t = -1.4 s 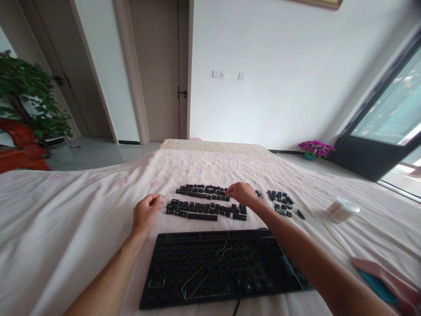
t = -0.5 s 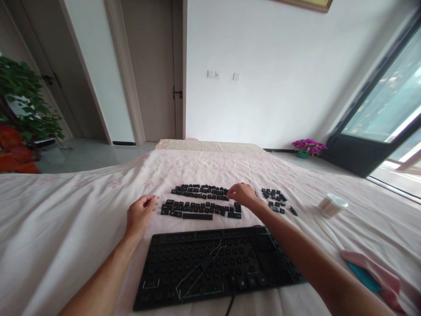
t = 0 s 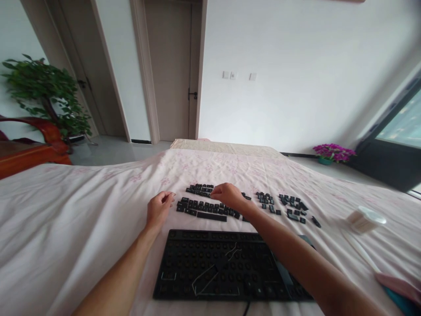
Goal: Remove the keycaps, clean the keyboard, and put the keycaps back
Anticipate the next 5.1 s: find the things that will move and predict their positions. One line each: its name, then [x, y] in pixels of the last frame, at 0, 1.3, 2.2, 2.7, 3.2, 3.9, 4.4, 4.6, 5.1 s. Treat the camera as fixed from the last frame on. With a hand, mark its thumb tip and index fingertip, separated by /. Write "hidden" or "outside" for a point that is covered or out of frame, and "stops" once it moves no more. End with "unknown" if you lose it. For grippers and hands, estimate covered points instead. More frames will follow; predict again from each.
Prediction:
right hand: [213, 196]/[212, 196] [192, 195]/[192, 194] [195, 192]/[194, 193] [202, 193]/[201, 194] [203, 204]/[203, 202] [204, 197]/[203, 196] [213, 199]/[213, 199] [215, 203]/[213, 203] [213, 197]/[211, 198]

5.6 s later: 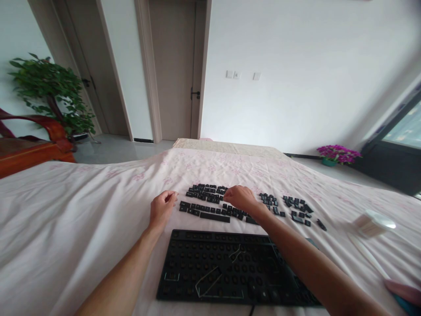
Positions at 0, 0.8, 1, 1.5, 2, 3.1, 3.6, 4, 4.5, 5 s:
right hand: [227, 199]/[225, 199] [227, 201]/[225, 200] [226, 202]/[225, 200] [233, 200]/[230, 200] [238, 207]/[236, 206] [250, 212]/[247, 210] [248, 205]/[245, 204] [226, 200]/[223, 200] [191, 202]/[191, 202] [194, 197]/[193, 197]

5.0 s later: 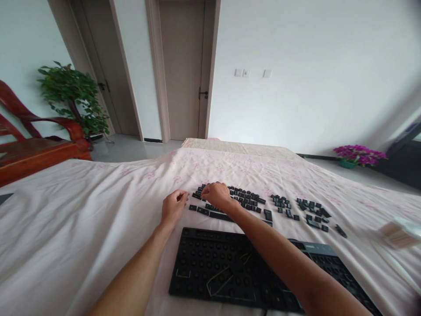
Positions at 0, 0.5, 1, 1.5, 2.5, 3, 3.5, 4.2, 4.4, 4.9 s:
right hand: [204, 196]/[202, 197] [204, 196]/[203, 196] [206, 194]/[205, 195] [210, 204]/[209, 204] [220, 204]/[220, 204] [222, 202]/[221, 202] [228, 199]/[227, 199] [232, 205]/[230, 205] [232, 204]/[230, 205] [242, 210]/[242, 210]

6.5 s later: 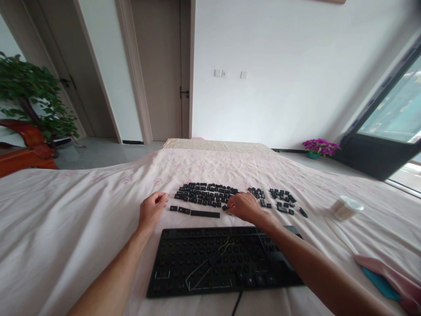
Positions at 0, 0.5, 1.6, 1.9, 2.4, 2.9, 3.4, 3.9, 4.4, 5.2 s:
right hand: [230, 210]/[229, 208] [229, 207]/[227, 204] [227, 202]/[228, 206] [228, 200]/[230, 208] [225, 208]/[225, 207] [226, 201]/[229, 208] [242, 210]/[239, 208] [244, 204]/[242, 205] [248, 205]/[246, 200] [246, 199]/[245, 200]

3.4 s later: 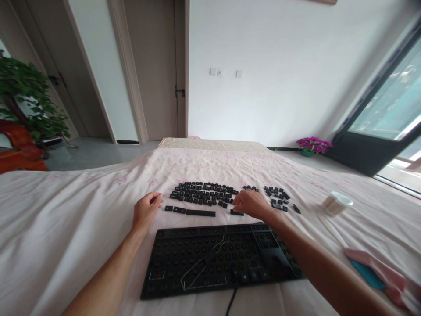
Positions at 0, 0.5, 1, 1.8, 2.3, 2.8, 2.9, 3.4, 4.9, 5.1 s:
left hand: [162, 195]/[163, 197] [163, 195]/[163, 197] [163, 195]/[163, 198] [164, 195]/[163, 197] [164, 195]/[163, 197] [163, 195]/[163, 197] [164, 195]/[163, 197] [163, 195]/[163, 197] [168, 202]/[171, 201] [169, 205]/[171, 201]
right hand: [236, 208]/[234, 206] [238, 202]/[237, 203] [243, 202]/[241, 197] [240, 197]/[240, 197] [241, 205]/[239, 205] [227, 194]/[224, 195] [223, 196]/[220, 197] [216, 202]/[213, 202] [193, 280]/[195, 284] [191, 220]/[188, 219]

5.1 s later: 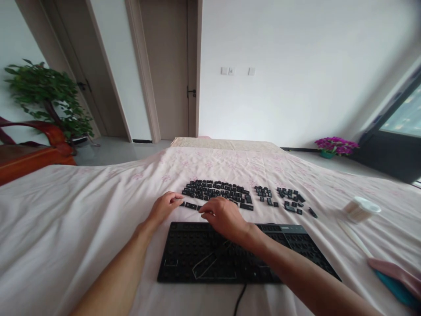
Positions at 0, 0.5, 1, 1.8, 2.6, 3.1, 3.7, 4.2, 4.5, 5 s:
black keyboard: [242, 254] [242, 254] [242, 254] [242, 254] [242, 254] [242, 254] [242, 254] [246, 244] [243, 239] [241, 238]
left hand: [182, 200]/[184, 197] [181, 202]/[183, 202] [182, 199]/[183, 199] [181, 197]/[184, 195] [179, 196]/[183, 194] [179, 193]/[180, 191] [188, 213]/[191, 209] [185, 204]/[190, 202] [187, 197]/[192, 198] [181, 194]/[186, 196]
right hand: [203, 215]/[199, 215] [192, 204]/[191, 203] [193, 201]/[191, 201] [191, 198]/[191, 197] [206, 208]/[204, 206] [207, 198]/[206, 199] [289, 218]/[288, 207] [287, 220]/[285, 210] [288, 219]/[285, 209] [244, 245]/[240, 242]

